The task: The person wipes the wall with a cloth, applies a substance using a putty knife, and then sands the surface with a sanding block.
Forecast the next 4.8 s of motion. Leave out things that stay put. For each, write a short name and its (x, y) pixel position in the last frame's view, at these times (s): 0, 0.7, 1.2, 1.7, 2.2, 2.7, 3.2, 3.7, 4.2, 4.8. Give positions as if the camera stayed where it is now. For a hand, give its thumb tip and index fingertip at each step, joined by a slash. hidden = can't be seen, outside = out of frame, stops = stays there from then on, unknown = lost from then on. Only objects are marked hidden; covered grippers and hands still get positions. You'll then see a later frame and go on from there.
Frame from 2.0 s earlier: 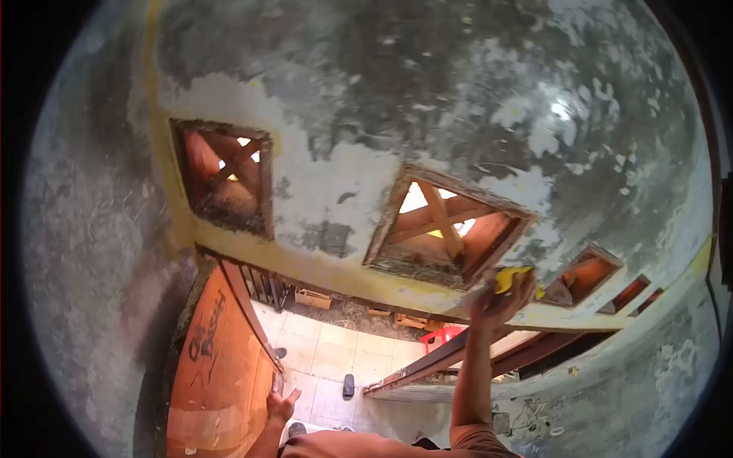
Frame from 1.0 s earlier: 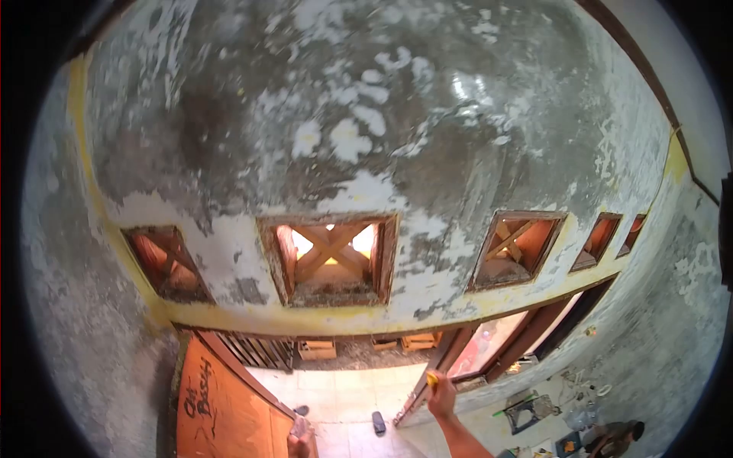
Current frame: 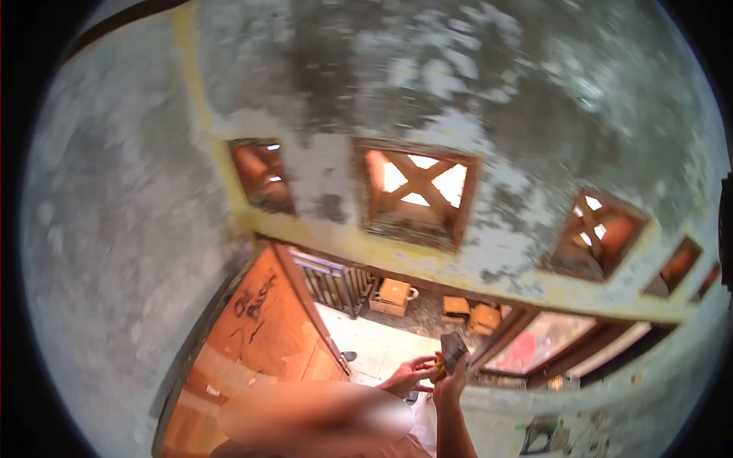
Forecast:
yellow cloth: (439, 366) (356, 357) (337, 345) (317, 300) (304, 305) (295, 298) (333, 320) (339, 308) (255, 180) (353, 253)
dark flat sanding block: (454, 348) (387, 337) (358, 326) (445, 277) (490, 301) (356, 336) (390, 368) (415, 378) (418, 380) (413, 388)
left hand: (435, 368)/(439, 359) (344, 358)/(351, 348) (350, 323)/(351, 330) (309, 296)/(320, 289) (295, 295)/(312, 297) (287, 293)/(296, 287) (330, 309)/(335, 310) (330, 294)/(342, 295) (260, 173)/(259, 168) (366, 259)/(363, 255)
right hand: (469, 355)/(448, 349) (387, 336)/(386, 329) (368, 326)/(364, 320) (442, 289)/(457, 276) (481, 297)/(501, 288) (352, 338)/(358, 325) (388, 369)/(393, 359) (413, 380)/(414, 370) (419, 379)/(416, 370) (411, 388)/(410, 380)

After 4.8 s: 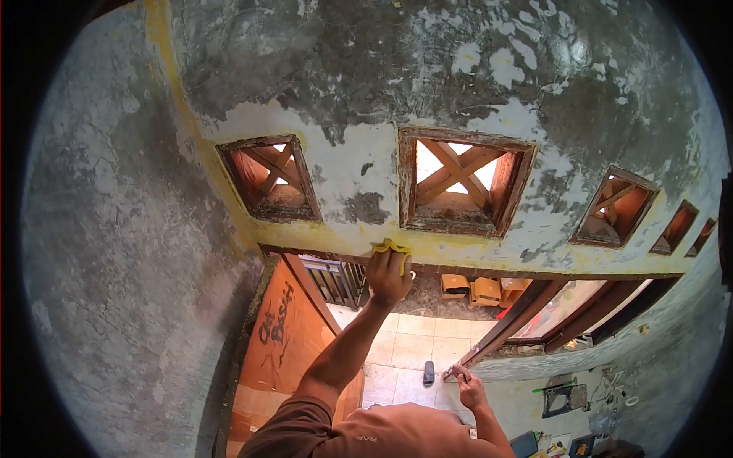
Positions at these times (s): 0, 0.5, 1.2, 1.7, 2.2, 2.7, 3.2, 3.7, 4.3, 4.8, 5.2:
yellow cloth: (393, 252) (555, 39) (539, 230) (609, 155) (554, 233) (557, 223) (552, 176) (511, 282) (643, 111) (492, 295) (329, 357)
dark flat sanding block: (462, 373) (485, 385) (504, 411) (498, 388) (501, 423) (494, 390) (497, 420) (493, 396) (507, 387) (497, 397) (529, 334)
left hand: (409, 256)/(404, 252) (582, 72)/(581, 63) (536, 248)/(540, 244) (598, 140)/(607, 141) (549, 216)/(561, 214) (560, 236)/(564, 233) (563, 200)/(575, 193) (515, 291)/(518, 286) (637, 99)/(646, 86) (479, 294)/(484, 289) (314, 338)/(311, 338)
right hand: (460, 373)/(456, 366) (484, 384)/(481, 377) (505, 407)/(502, 404) (496, 387)/(493, 380) (499, 420)/(499, 417) (492, 390)/(489, 384) (494, 419)/(492, 416) (492, 397)/(490, 392) (504, 388)/(502, 384) (499, 397)/(493, 392) (533, 333)/(530, 322)

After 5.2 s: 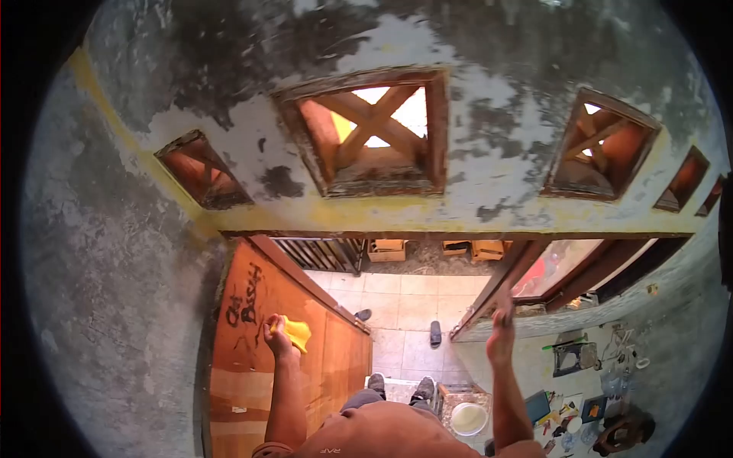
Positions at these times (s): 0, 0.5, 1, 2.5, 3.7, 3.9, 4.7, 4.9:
yellow cloth: (294, 334) (259, 267) (212, 212) (306, 219) (415, 227) (291, 209) (217, 218) (252, 212)
dark flat sanding block: (503, 307) (423, 277) (419, 342) (458, 359) (509, 367) (515, 366) (464, 353) (479, 360)
left hand: (278, 317)/(275, 317) (238, 259)/(252, 251) (219, 207)/(212, 211) (330, 213)/(327, 213) (438, 232)/(438, 231) (303, 210)/(306, 217) (226, 209)/(231, 213) (265, 208)/(265, 215)
right hand: (505, 307)/(505, 291) (413, 285)/(431, 257) (413, 347)/(431, 326) (454, 365)/(467, 343) (507, 372)/(517, 352) (512, 370)/(523, 351) (463, 354)/(473, 334) (478, 358)/(488, 341)

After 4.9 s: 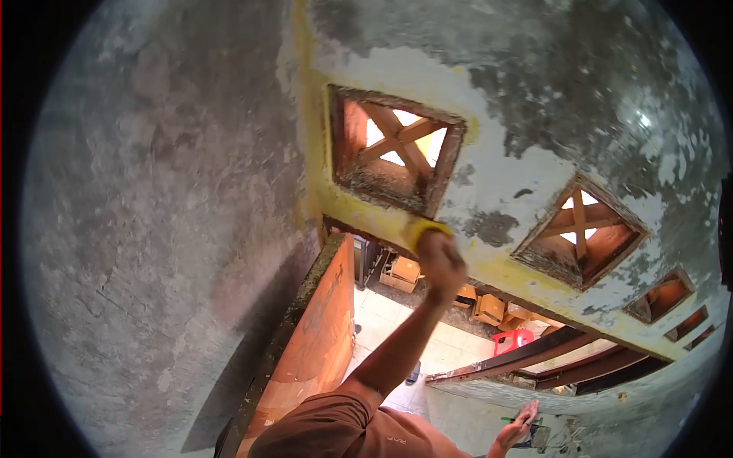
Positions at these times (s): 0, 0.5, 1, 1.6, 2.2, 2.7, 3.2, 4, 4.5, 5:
yellow cloth: (425, 231) (408, 239) (403, 251) hidden hidden (332, 200) (426, 324) (398, 324) (394, 318) (402, 308)
dark flat sanding block: (527, 414) (506, 393) (507, 394) (490, 369) (476, 360) (478, 365) (550, 296) (510, 276) (510, 288) (558, 315)
left hand: (445, 236)/(445, 244) (420, 245)/(420, 247) (385, 237)/(385, 241) (375, 131)/(311, 93) (364, 162)/(318, 128) (338, 197)/(331, 189) (429, 282)/(433, 291) (399, 343)/(396, 327) (395, 335)/(396, 320) (405, 326)/(405, 313)
right hand: (530, 413)/(536, 401) (508, 384)/(516, 366) (507, 375)/(514, 356) (494, 373)/(492, 355) (478, 361)/(477, 345) (480, 366)/(481, 349) (527, 287)/(559, 296) (473, 258)/(523, 268) (475, 278)/(516, 278) (536, 283)/(565, 308)

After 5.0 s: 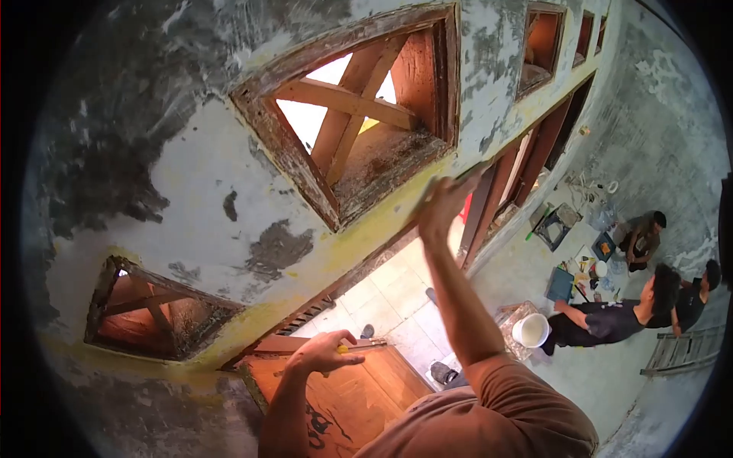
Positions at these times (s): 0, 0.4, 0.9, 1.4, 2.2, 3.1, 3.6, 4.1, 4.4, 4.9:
yellow cloth: (342, 348) (338, 349) (350, 350) (355, 354) (356, 352) (349, 346) (351, 347) (352, 348) (345, 346) (378, 342)
dark flat sanding block: (460, 185) (441, 197) (359, 252) (358, 248) (324, 268) (418, 200) (456, 189) (402, 220) (429, 233) (458, 291)
left hand: (362, 359)/(351, 344) (362, 358)/(350, 345) (369, 360)/(358, 345) (376, 366)/(362, 353) (374, 361)/(364, 346) (369, 353)/(357, 343) (371, 355)/(362, 344) (372, 354)/(363, 343) (366, 353)/(356, 342) (405, 343)/(403, 321)
right hand: (404, 191)/(460, 170) (397, 197)/(455, 184) (309, 277)/(373, 235) (312, 283)/(373, 226) (289, 304)/(330, 248) (364, 233)/(422, 179) (420, 185)/(474, 173) (357, 238)/(417, 206) (452, 249)/(435, 222) (489, 287)/(460, 278)

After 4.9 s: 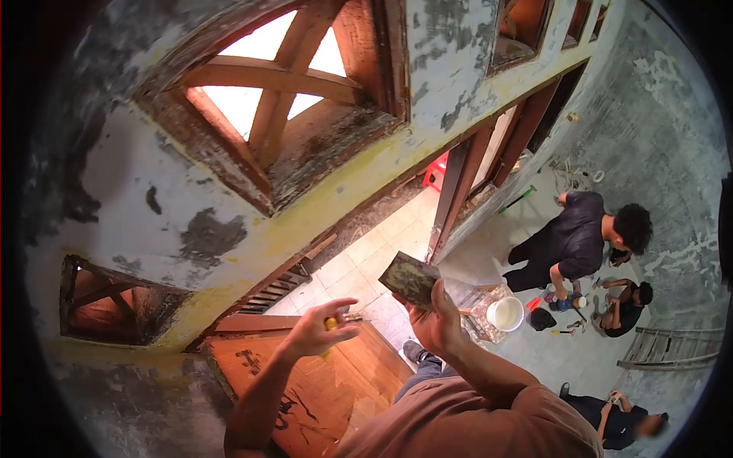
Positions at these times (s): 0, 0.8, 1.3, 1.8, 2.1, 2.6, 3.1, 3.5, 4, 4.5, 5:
yellow cloth: (330, 327) (470, 305) (479, 307) (446, 309) (430, 310) (456, 335) (453, 328) (455, 334) (443, 326) (310, 339) (299, 338)
dark flat sanding block: (410, 279) (480, 278) (485, 292) (422, 284) (453, 282) (502, 319) (508, 313) (501, 316) (519, 299) (439, 169) (386, 163)
left hand: (357, 330)/(357, 306) (473, 290)/(471, 294) (483, 299)/(481, 298) (423, 290)/(424, 290) (425, 295)/(425, 298) (450, 329)/(452, 328) (455, 324)/(455, 325) (457, 329)/(456, 329) (444, 324)/(448, 320) (311, 339)/(319, 328) (301, 336)/(314, 322)
right hand: (444, 278)/(415, 265) (474, 285)/(473, 274) (490, 288)/(481, 287) (425, 284)/(422, 284) (455, 281)/(448, 283) (498, 318)/(499, 320) (508, 313)/(506, 312) (499, 315)/(497, 315) (518, 295)/(514, 292) (429, 201)/(428, 165) (316, 195)/(387, 158)

